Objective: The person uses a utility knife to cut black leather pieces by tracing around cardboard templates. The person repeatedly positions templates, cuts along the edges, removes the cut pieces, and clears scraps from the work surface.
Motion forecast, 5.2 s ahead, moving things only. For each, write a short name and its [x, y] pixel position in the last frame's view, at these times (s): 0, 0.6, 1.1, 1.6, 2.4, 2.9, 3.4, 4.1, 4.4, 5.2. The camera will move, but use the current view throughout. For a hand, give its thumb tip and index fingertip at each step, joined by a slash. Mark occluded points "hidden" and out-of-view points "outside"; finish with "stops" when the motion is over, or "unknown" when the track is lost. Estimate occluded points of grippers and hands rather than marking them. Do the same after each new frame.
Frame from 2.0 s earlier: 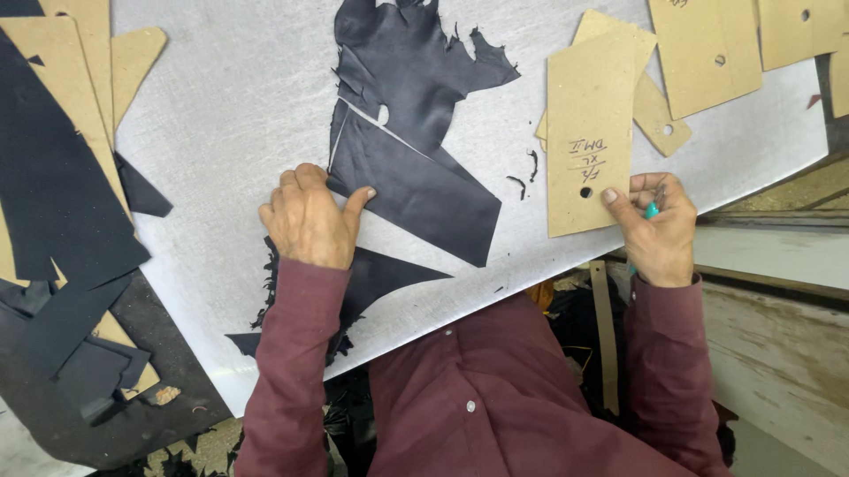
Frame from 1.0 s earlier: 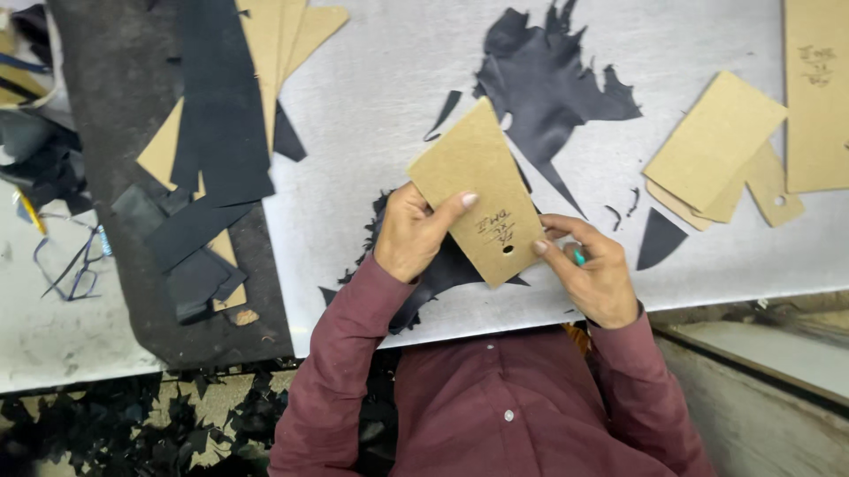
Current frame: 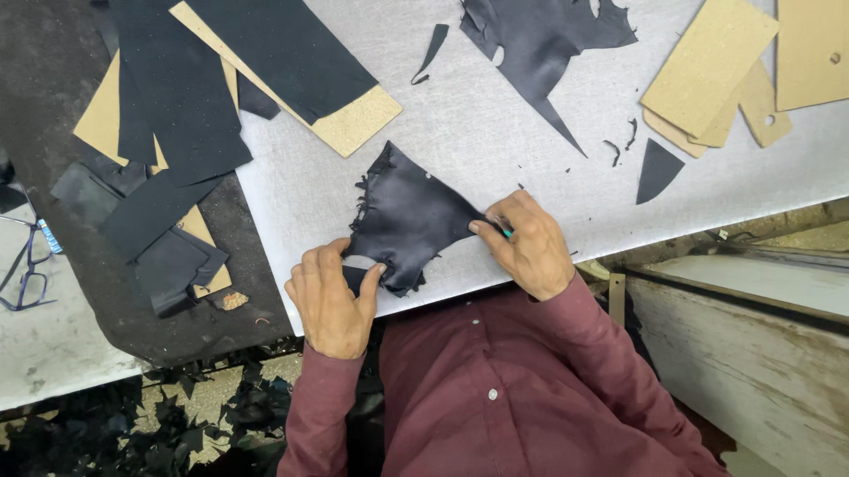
teal utility knife: [505, 233] [554, 276] [668, 242] [580, 259] [636, 278] [638, 201] [730, 121] [718, 139] [774, 184] [541, 243]
flared black leather scrap: [409, 219] [475, 216] hidden hidden hidden hidden hidden hidden hidden hidden
long ragged black leather scrap: hidden hidden hidden [511, 265] [566, 250] [467, 188] [476, 183] [470, 188] [497, 202] [501, 200]
small rounded cardboard template: [670, 135] [670, 135] [670, 135] [670, 135] [670, 135] [670, 135] [670, 135] [701, 121] [738, 159] [474, 204]
stack of rectangular cardboard templates: [710, 64] [710, 64] [710, 64] [710, 64] [710, 64] [710, 64] [699, 79] [720, 20] stops
small triangular black leather scrap: [356, 277] hidden hidden hidden [382, 184] stops
left hand: [381, 268]/[343, 238] [439, 263]/[443, 239] [495, 333]/[509, 326] [441, 236]/[449, 215] [510, 261]/[522, 238] [441, 198]/[432, 147] [523, 255]/[499, 182] [547, 251]/[512, 173] [517, 267]/[466, 197] [465, 251]/[457, 218]
right hand: [481, 227]/[498, 218] [536, 265]/[541, 264] [634, 238]/[647, 215] [553, 269]/[559, 251] [610, 271]/[581, 251] [623, 178]/[636, 145] [677, 118]/[769, 102] [695, 125]/[739, 96] [719, 175]/[767, 149] [514, 236]/[516, 215]

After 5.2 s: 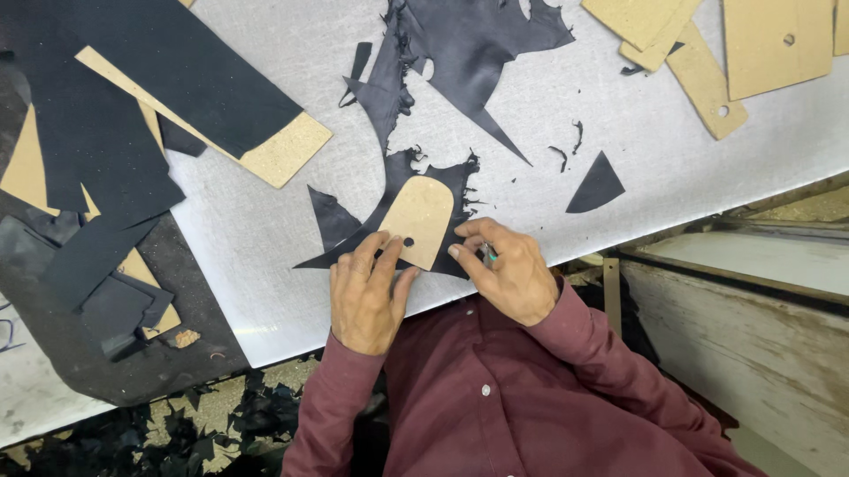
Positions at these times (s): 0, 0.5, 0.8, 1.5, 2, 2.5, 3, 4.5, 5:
teal utility knife: [490, 256] [478, 269] [496, 274] [502, 198] [389, 164] [383, 153] [442, 85] [443, 204] [479, 323]
small rounded cardboard template: [417, 223] [420, 222] [424, 224] [403, 223] [350, 235] [337, 228] [370, 189] [404, 196] [405, 201]
left hand: [411, 270]/[397, 239] [398, 263]/[395, 248] [402, 265]/[398, 250] [441, 255]/[421, 226] [471, 247]/[412, 221] [476, 254]/[411, 221] [419, 240]/[400, 199] [403, 244]/[412, 188] [407, 234]/[416, 187]
right hand: [461, 251]/[464, 229] [453, 262]/[452, 217] [469, 262]/[475, 220] [509, 207]/[498, 189] [375, 219]/[351, 214] [369, 223]/[341, 217] [410, 153]/[381, 150] [447, 223]/[448, 199] [464, 325]/[465, 307]

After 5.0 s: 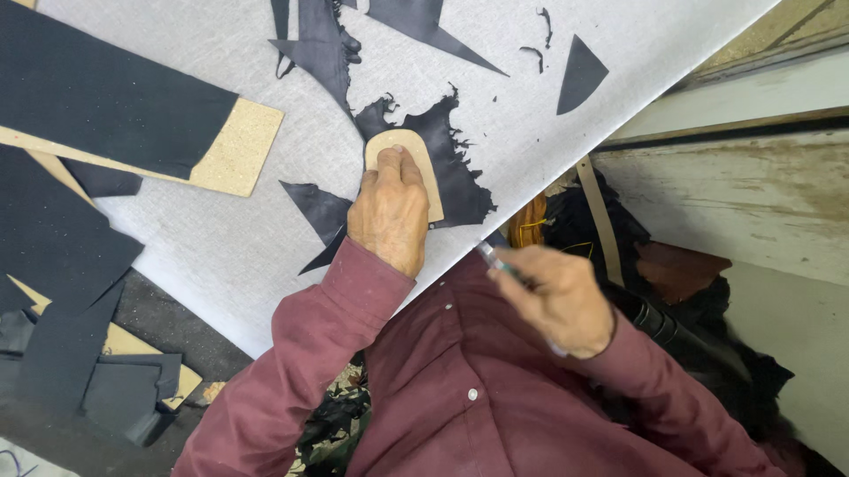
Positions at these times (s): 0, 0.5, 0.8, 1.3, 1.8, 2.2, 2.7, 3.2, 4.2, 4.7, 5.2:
teal utility knife: [507, 269] [404, 229] [465, 221] [577, 208] [466, 223] [466, 215] [503, 190] [518, 191] [576, 135] [816, 48] [625, 41]
long ragged black leather scrap: [444, 152] [444, 152] [444, 152] [444, 152] [444, 152] [444, 152] [466, 145] [450, 250] [526, 27] [657, 37] [619, 28]
small rounded cardboard template: [405, 166] [433, 182] [435, 182] [431, 181] [417, 180] [411, 174] [414, 177] [370, 262] [204, 363] [234, 330] [234, 330]
V-shaped black leather offcut: hidden hidden hidden [413, 223] [376, 233] [292, 247] [283, 255] [283, 255] [283, 255] [331, 240] hidden
rounded black leather cutout: hidden hidden hidden hidden hidden hidden hidden [403, 264] [214, 312] [150, 283] [150, 283]
left hand: [404, 203]/[400, 151] [412, 156]/[414, 119] [414, 163]/[411, 119] [411, 170]/[414, 121] [363, 234]/[345, 224] [273, 241]/[267, 243] [441, 198]/[384, 189] [375, 280]/[352, 258] [215, 378]/[191, 359] [349, 247]/[288, 219] [502, 297]/[493, 287]
right hand: [492, 276]/[488, 259] [442, 232]/[414, 215] [422, 241]/[400, 224] [548, 204]/[553, 184] [444, 233]/[430, 191] [439, 227]/[429, 184] [471, 193]/[474, 142] [487, 200]/[482, 148] [551, 114]/[557, 107] [791, 18]/[793, 15] [607, 35]/[609, 33]

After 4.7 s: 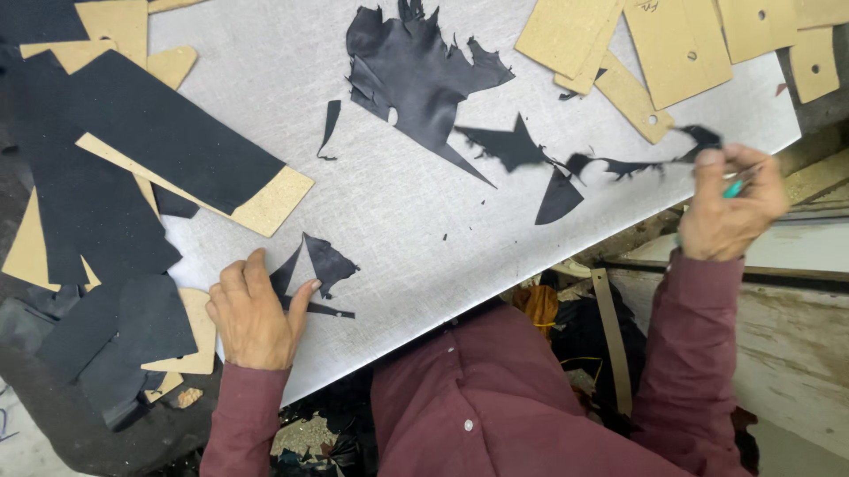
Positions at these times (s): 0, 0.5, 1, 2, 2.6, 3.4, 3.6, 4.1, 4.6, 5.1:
teal utility knife: [734, 187] [577, 156] [543, 243] [533, 258] [472, 259] [465, 296] [468, 294] [524, 238] [516, 244] [519, 296]
long ragged black leather scrap: [590, 159] [552, 149] hidden hidden hidden hidden hidden hidden hidden hidden
large ragged black leather piece: [414, 77] [414, 77] [414, 77] [452, 205] [438, 201] [431, 185] stops
small rounded cardboard template: [192, 338] [192, 338] [176, 303] [176, 296] [152, 304] [191, 300] [345, 294] [464, 214] [466, 200] [465, 200]
left hand: [312, 291]/[263, 258] [439, 361]/[432, 350] [229, 310]/[184, 302] [377, 270]/[366, 249] [164, 344]/[127, 343] [180, 342]/[166, 338] [323, 345]/[318, 331] [401, 271]/[413, 246] [410, 249]/[422, 223] [410, 245]/[417, 224]
right hand: [711, 159]/[714, 158] [562, 149]/[564, 148] [505, 244]/[501, 219] [510, 261]/[521, 247] [402, 281]/[418, 206] [435, 286]/[433, 262] [431, 299]/[420, 279] [485, 233]/[489, 222] [488, 228]/[495, 217] [478, 278]/[477, 249]

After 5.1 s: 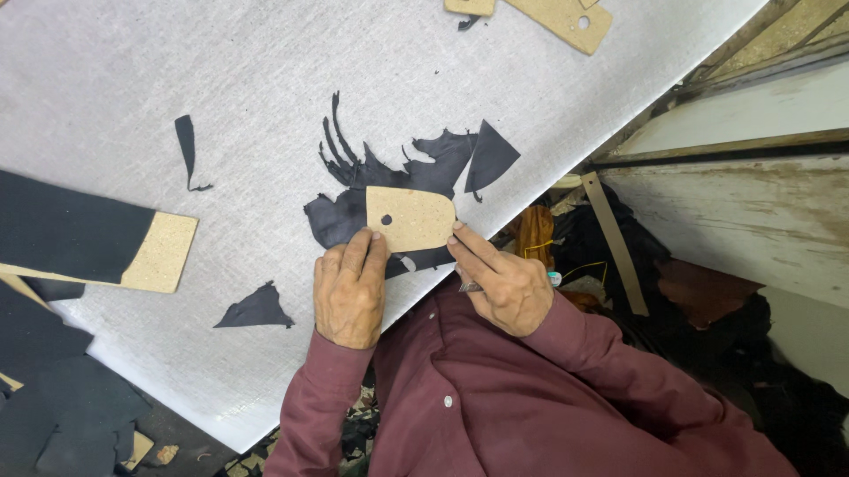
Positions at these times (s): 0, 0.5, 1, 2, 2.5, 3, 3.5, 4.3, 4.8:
teal utility knife: [511, 282] [512, 293] [513, 299] [515, 299] [498, 288] [435, 191] [405, 163] [432, 82] [398, 178]
small rounded cardboard template: [410, 219] [414, 216] [418, 218] [423, 216] [418, 217] [409, 219] [393, 228] [379, 204] [385, 212]
left hand: [378, 257]/[378, 233] [368, 258]/[378, 230] [368, 258]/[380, 227] [367, 257]/[381, 225] [428, 252]/[413, 214] [427, 256]/[411, 217] [434, 254]/[411, 217] [416, 243]/[404, 213] [413, 246]/[397, 207]
right hand: [462, 271]/[452, 242] [475, 289]/[451, 253] [477, 292]/[453, 259] [479, 296]/[459, 270] [490, 280]/[476, 249] [453, 205]/[442, 180] [383, 211]/[366, 207] [399, 159]/[377, 156] [424, 189]/[402, 167]

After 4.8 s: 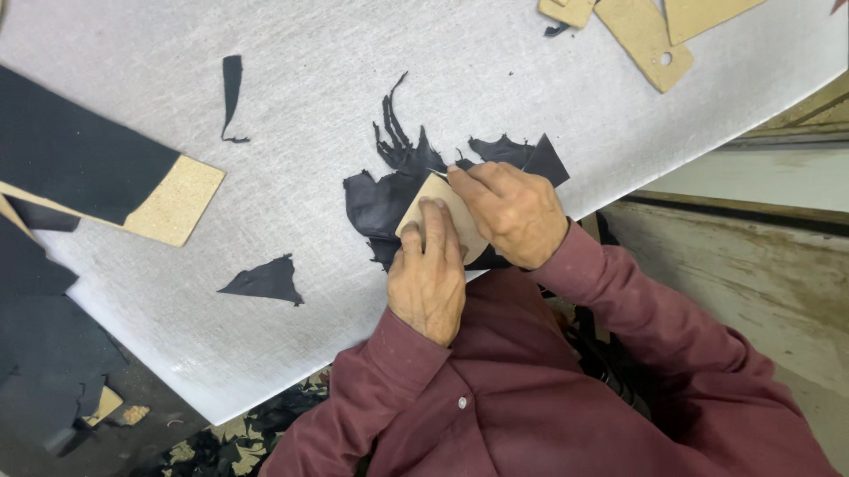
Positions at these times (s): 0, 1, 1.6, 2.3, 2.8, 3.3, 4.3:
teal utility knife: [448, 176] [554, 312] [561, 301] [568, 289] [568, 240] [540, 186] [492, 105]
small rounded cardboard template: [440, 216] [454, 222] [476, 223] [474, 219] [462, 225] [455, 232] [450, 240]
left hand: [441, 247]/[436, 204] [439, 230]/[440, 207] [457, 183]/[460, 178] [449, 198]/[455, 162] [430, 206]/[432, 178] [430, 213]/[424, 193] [431, 216]/[426, 199]
right hand: [470, 194]/[456, 167] [533, 295]/[541, 279] [423, 269]/[406, 248] [489, 271]/[474, 248] [486, 263]/[467, 244] [484, 251]/[462, 241] [495, 188]/[477, 187]

